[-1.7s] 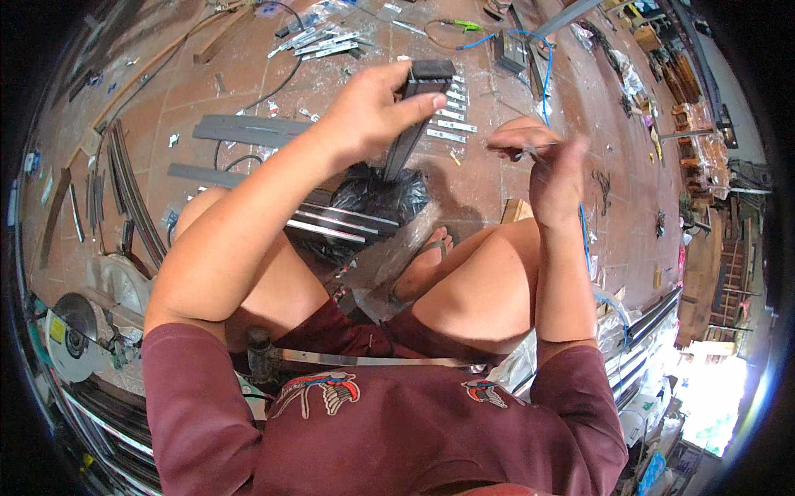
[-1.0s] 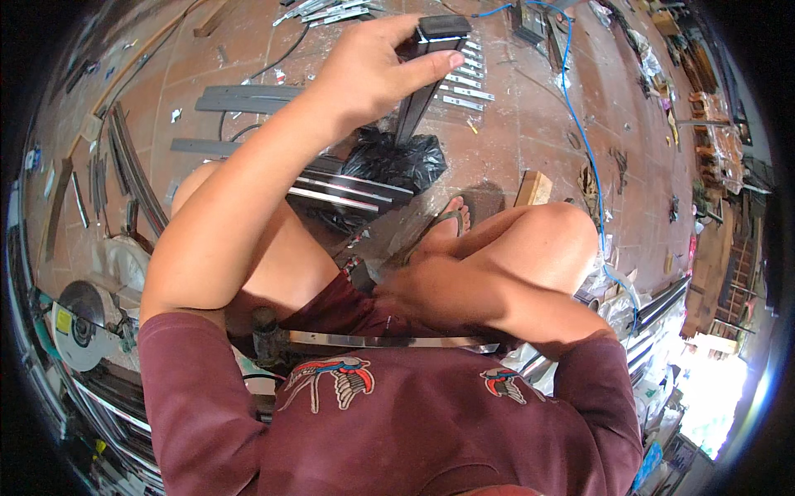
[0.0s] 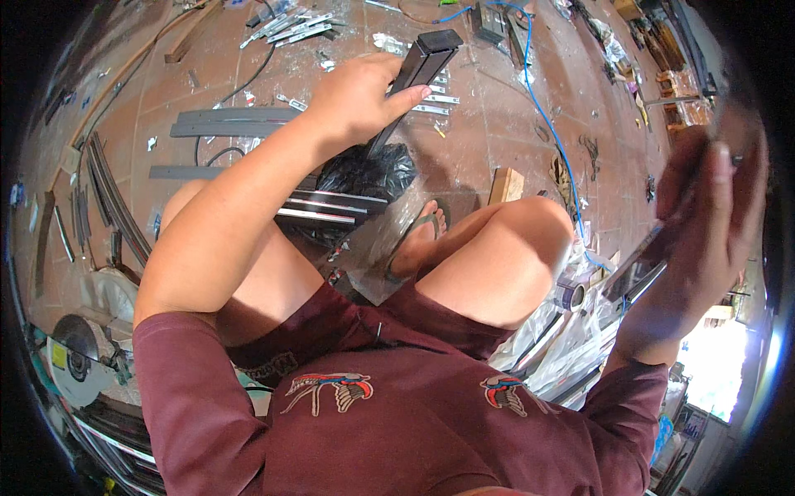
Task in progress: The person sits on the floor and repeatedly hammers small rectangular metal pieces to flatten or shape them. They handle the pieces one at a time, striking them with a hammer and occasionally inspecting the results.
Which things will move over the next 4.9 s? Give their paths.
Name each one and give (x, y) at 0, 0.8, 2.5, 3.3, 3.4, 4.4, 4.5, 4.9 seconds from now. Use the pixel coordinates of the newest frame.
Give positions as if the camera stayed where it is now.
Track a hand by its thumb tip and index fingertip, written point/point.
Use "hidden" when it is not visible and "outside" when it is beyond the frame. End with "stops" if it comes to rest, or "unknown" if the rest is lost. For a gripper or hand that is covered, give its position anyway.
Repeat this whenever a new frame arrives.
dark grey aluminium profile: (409, 82) (410, 80) (423, 93) (361, 121) (369, 126) (453, 58) (462, 40) (548, 226)
metal-handled hammer: (702, 186) (672, 112) (547, 122) (430, 256) (412, 272) (369, 353) stops
left hand: (424, 95)/(402, 76) (423, 98)/(407, 80) (426, 114)/(406, 97) (375, 68)/(361, 64) (386, 73)/(371, 65) unknown
right hand: (705, 148)/(706, 93) (656, 136)/(678, 75) (568, 197)/(575, 143) (431, 294)/(428, 261) (424, 309)/(418, 273) (464, 126)/(514, 66) (495, 115)/(534, 75) (533, 227)/(538, 235)

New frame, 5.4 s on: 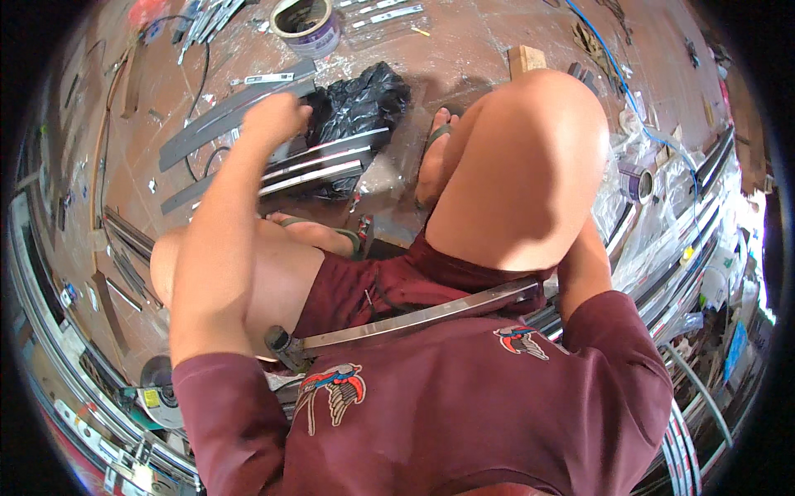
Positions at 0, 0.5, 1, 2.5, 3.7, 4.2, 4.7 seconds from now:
dark grey aluminium profile: hidden (279, 168) (277, 174) (275, 172) (266, 177) stops
purple and white paint can: (306, 25) (306, 25) (322, 24) (350, 40) (338, 69) (349, 64) (345, 60)
left hand: (307, 111)/(292, 112) (357, 148)/(353, 140) (374, 141)/(364, 140) (367, 143)/(369, 136) (363, 95)/(364, 95) (385, 94)/(381, 93) (372, 86)/(379, 88)
right hand: (564, 131)/(571, 137) outside (307, 29)/(309, 26) (340, 51)/(344, 48) (341, 82)/(342, 76) (353, 90)/(356, 88) (351, 88)/(354, 88)

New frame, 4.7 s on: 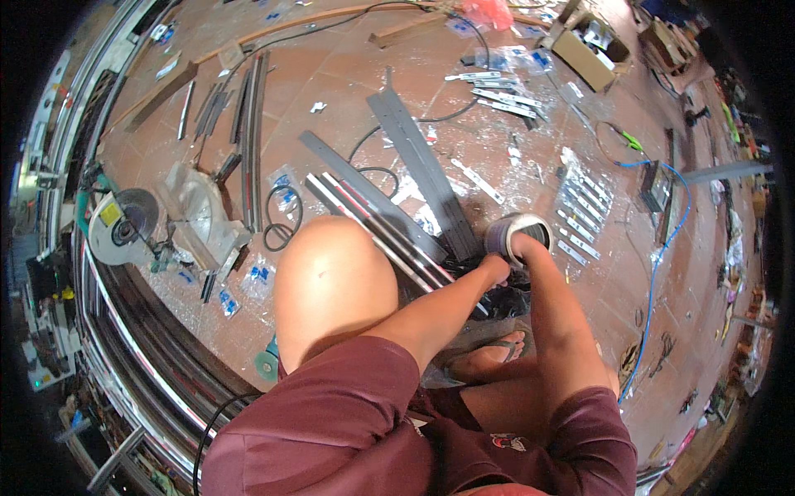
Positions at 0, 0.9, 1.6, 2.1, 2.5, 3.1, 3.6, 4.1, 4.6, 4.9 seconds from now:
purple and white paint can: (517, 238) (531, 248) (529, 258) (532, 261) (528, 252) (532, 247) (524, 236) (516, 232) (519, 217) (520, 216)
handful of black plastic end caps: hidden hidden hidden hidden hidden hidden hidden (535, 268) (536, 305) (533, 307)
left hand: (504, 266)/(504, 270) (527, 233)/(535, 259) (534, 250)/(524, 265) (538, 257)/(517, 264) (519, 230)/(516, 246) (523, 217)/(531, 231) (516, 211)/(517, 215) (506, 206)/(509, 215) (484, 197)/(508, 206) (476, 208)/(484, 220)
right hand: (496, 255)/(495, 254) (516, 228)/(501, 230) (525, 241)/(509, 241) (533, 238)/(516, 235) (539, 242)/(521, 231) (542, 231)/(528, 219) (536, 226)/(524, 216) (550, 251)/(544, 253) (552, 292)/(547, 293) (544, 299)/(538, 300)

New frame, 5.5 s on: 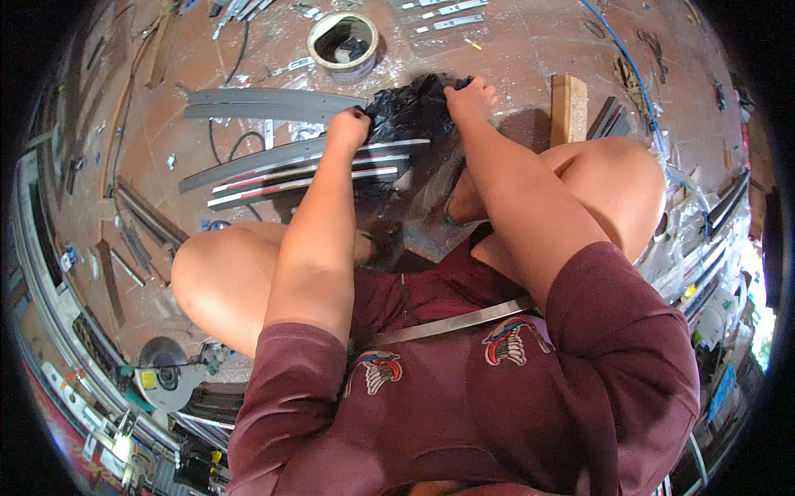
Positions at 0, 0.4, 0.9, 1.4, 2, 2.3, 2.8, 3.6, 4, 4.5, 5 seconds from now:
dark grey aluminium profile: (308, 162) (303, 158) (332, 117) (256, 76) (258, 84) (270, 84) (260, 78) (277, 111) (256, 105) (233, 115) (230, 118)
metal-handled hammer: (429, 329) (429, 329) (429, 329) (429, 329) (429, 329) (429, 329) (429, 329) (429, 329) (429, 329) (368, 150) (383, 147)
black plastic bag: (410, 118) (395, 133) (399, 129) (399, 129) (399, 129) (399, 129) (399, 129) (399, 129) (406, 118) (395, 115) (398, 121)
left hand: (367, 118)/(364, 118) (375, 157)/(369, 142) (328, 136)/(319, 124) (254, 119)/(227, 114) (228, 122)/(205, 98) (260, 120)/(200, 71) (244, 105)/(226, 72) (220, 153)/(206, 130) (206, 145)/(196, 130) (205, 148)/(195, 123) (203, 151)/(196, 124)
right hand: (449, 90)/(477, 81) (404, 97)/(416, 87) (476, 90)/(482, 88) (465, 119)/(470, 112) (466, 121)/(471, 110) (466, 118)/(469, 115) (459, 117)/(467, 112) (461, 123)/(467, 118) (451, 116)/(459, 111) (404, 128)/(401, 120) (440, 125)/(442, 122)

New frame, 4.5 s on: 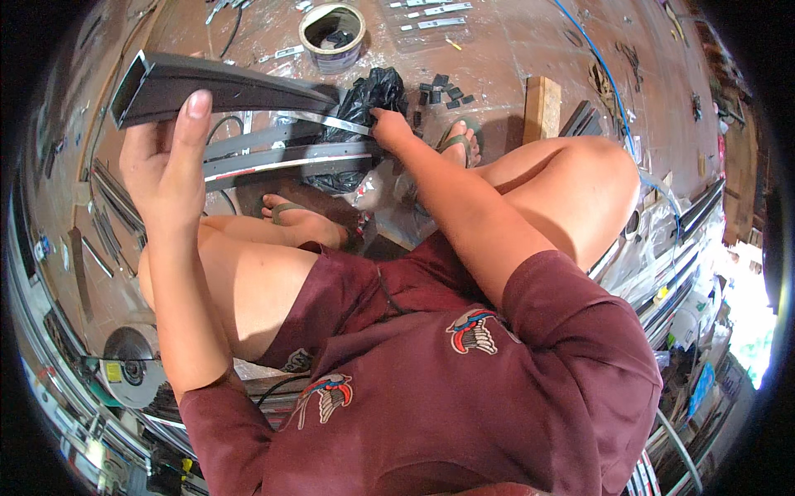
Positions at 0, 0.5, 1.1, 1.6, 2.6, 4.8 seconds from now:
dark grey aluminium profile: (217, 89) (216, 88) (221, 89) (245, 69) (263, 12) (261, 37)
left hand: (194, 102)/(187, 81) (192, 103)/(188, 81) (201, 104)/(196, 81) (255, 82)/(240, 66) (300, 0)/outside outside
right hand: (377, 122)/(374, 115) (412, 122)/(414, 120) (388, 113)/(389, 104) (395, 23)/(415, 10) outside outside

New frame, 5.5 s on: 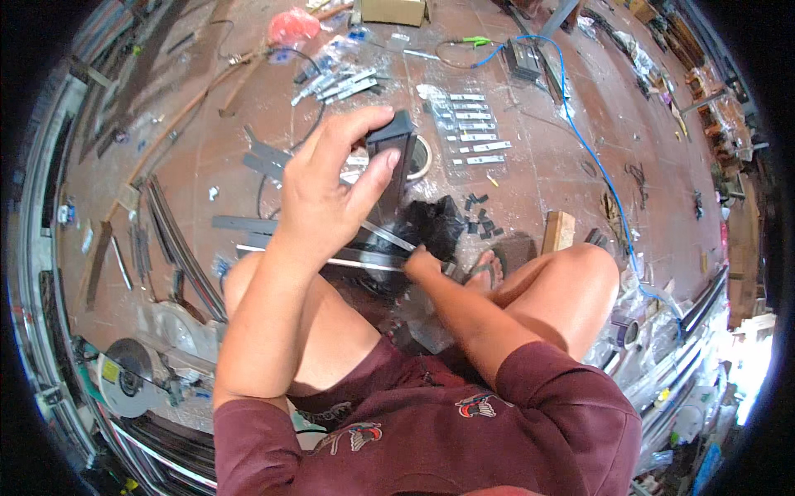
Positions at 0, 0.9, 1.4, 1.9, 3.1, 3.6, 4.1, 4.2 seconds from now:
dark grey aluminium profile: (390, 171) (354, 156) (371, 141) (368, 147) (284, 199) (307, 172) (332, 158) (337, 156)
metal-handled hammer: (391, 238) (452, 273) (503, 161) hidden (734, 380) (715, 381) (714, 307) (647, 251)
black rectangular end cap: (393, 126) (345, 106) (381, 105) (379, 112) (357, 99) (345, 109) (352, 110) (359, 112)
left hand: (388, 159)/(374, 115) (363, 145)/(348, 112) (388, 134)/(371, 117) (382, 142)/(365, 119) (356, 127)/(335, 112) (342, 136)/(326, 123) (358, 144)/(339, 132) (368, 146)/(342, 137)
right hand: (411, 257)/(420, 252) (445, 265)/(443, 221) (570, 246)/(531, 274) unknown

